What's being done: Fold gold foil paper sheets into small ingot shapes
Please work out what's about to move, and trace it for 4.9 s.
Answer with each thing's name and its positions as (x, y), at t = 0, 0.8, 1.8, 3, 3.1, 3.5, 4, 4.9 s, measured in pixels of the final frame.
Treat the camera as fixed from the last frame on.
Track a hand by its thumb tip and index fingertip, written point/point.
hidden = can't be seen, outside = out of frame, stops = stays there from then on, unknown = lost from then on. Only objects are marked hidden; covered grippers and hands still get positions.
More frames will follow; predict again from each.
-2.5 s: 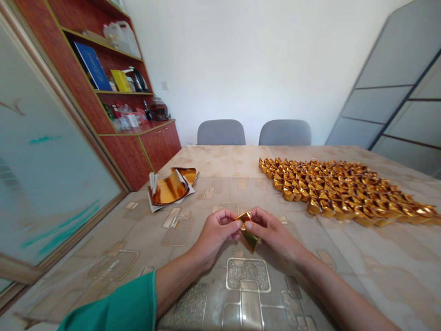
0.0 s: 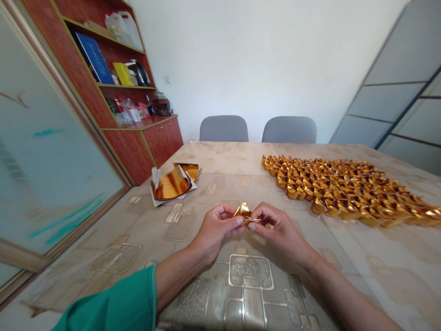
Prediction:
right hand: (249, 225)/(252, 227) (252, 217)/(256, 224) (251, 220)/(255, 220) (253, 220)/(257, 220) (253, 221)/(257, 219) (251, 222)/(255, 223) (252, 223)/(254, 222) (252, 219)/(255, 218)

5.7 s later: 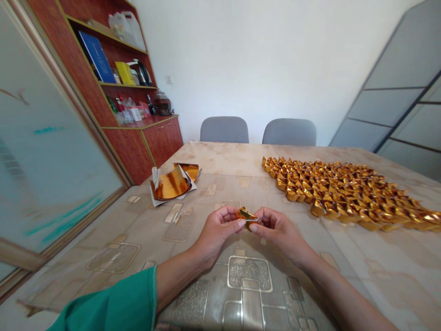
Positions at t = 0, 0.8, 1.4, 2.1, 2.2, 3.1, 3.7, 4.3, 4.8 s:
gold foil piece folded into an ingot: (247, 217) (246, 219) (246, 219) (245, 212) (246, 210) (248, 209) (247, 210) (246, 213) (254, 231)
left hand: (248, 221)/(242, 218) (246, 219)/(241, 217) (249, 221)/(242, 218) (248, 219)/(246, 221) (247, 216)/(245, 216) (241, 212)/(238, 213) (243, 213)/(240, 215) (245, 215)/(239, 217) (249, 230)/(244, 229)
right hand: (249, 225)/(254, 227) (253, 217)/(253, 227) (251, 221)/(256, 231) (250, 221)/(254, 227) (251, 220)/(256, 226) (253, 216)/(256, 216) (250, 218)/(255, 218) (248, 224)/(252, 226) (256, 218)/(256, 236)

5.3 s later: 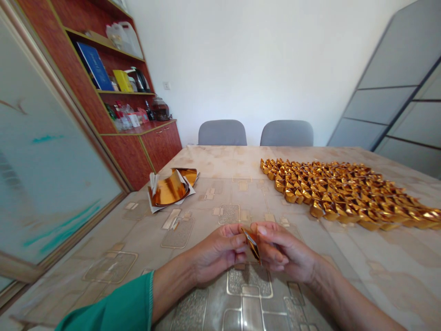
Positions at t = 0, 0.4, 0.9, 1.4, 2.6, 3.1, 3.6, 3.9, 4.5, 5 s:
gold foil piece folded into an ingot: (252, 245) (252, 238) (246, 234) (245, 235) (251, 236) (248, 236) stops
left hand: (249, 239)/(249, 244) (246, 236)/(245, 237) (242, 234)/(244, 223) (248, 233)/(242, 223) (245, 230)/(246, 221) (242, 227)/(241, 224) (240, 224)/(242, 225) (247, 230)/(245, 221) (247, 227)/(245, 226) (250, 236)/(247, 224)

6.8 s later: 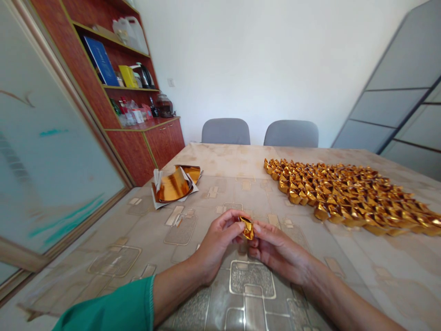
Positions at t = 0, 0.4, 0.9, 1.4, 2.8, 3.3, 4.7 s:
gold foil piece folded into an ingot: (247, 228) (247, 233) (247, 229) (248, 227) (250, 232) (252, 231) (297, 211)
left hand: (247, 225)/(249, 221) (247, 226)/(248, 223) (248, 226)/(248, 221) (245, 224)/(248, 217) (255, 235)/(252, 221) (258, 238)/(256, 222) (246, 227)/(245, 214)
right hand: (254, 228)/(247, 228) (253, 233)/(247, 231) (254, 227)/(250, 229) (256, 226)/(251, 226) (248, 230)/(253, 229) (248, 230)/(252, 229) (297, 216)/(298, 219)

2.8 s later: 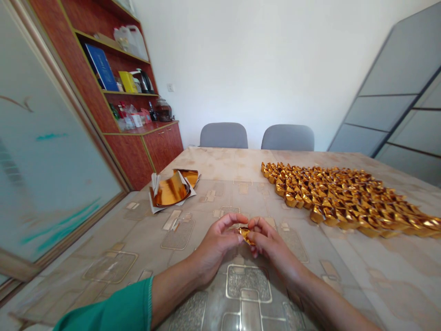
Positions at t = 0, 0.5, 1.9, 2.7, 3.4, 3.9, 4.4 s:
gold foil piece folded into an ingot: (246, 235) (248, 235) (293, 214) (306, 209) hidden hidden hidden
left hand: (251, 238)/(248, 225) (253, 242)/(252, 225) (242, 231)/(242, 218) (237, 225)/(241, 215) (175, 183)/(174, 169) (181, 191)/(181, 196) (173, 191)/(174, 198)
right hand: (245, 234)/(250, 232) (245, 234)/(249, 233) (293, 220)/(294, 222) (306, 212)/(313, 214) (282, 218)/(284, 225) (251, 230)/(253, 239) (256, 225)/(257, 234)

